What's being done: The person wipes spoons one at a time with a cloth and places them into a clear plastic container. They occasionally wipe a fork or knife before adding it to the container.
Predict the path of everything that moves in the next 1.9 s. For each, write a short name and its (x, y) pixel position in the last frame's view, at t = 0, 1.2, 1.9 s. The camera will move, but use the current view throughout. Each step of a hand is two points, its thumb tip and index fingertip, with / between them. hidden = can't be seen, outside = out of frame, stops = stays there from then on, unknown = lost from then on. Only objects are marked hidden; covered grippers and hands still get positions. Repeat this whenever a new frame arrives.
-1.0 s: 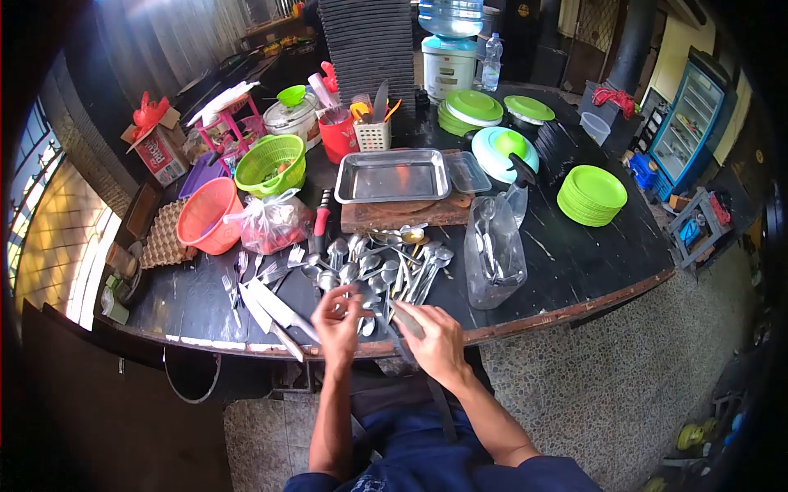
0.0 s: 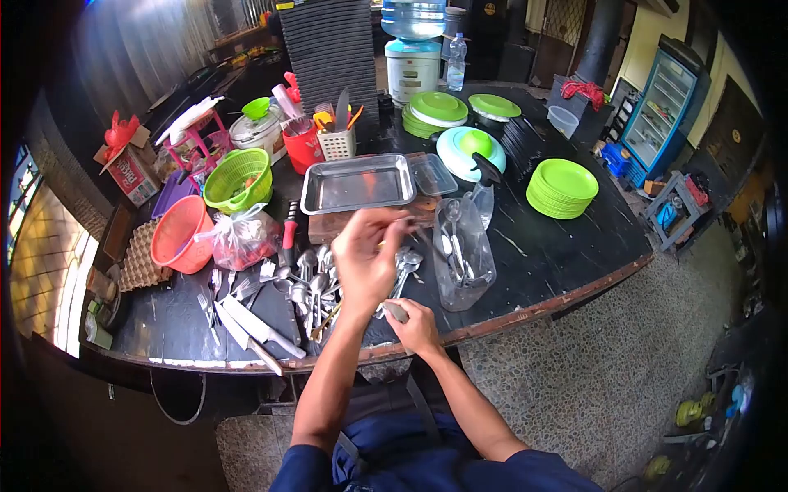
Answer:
metal spoon: hidden (361, 265) (325, 256)
left hand: (400, 224)/(398, 217) (359, 277)/(359, 271) (319, 258)/(318, 255)

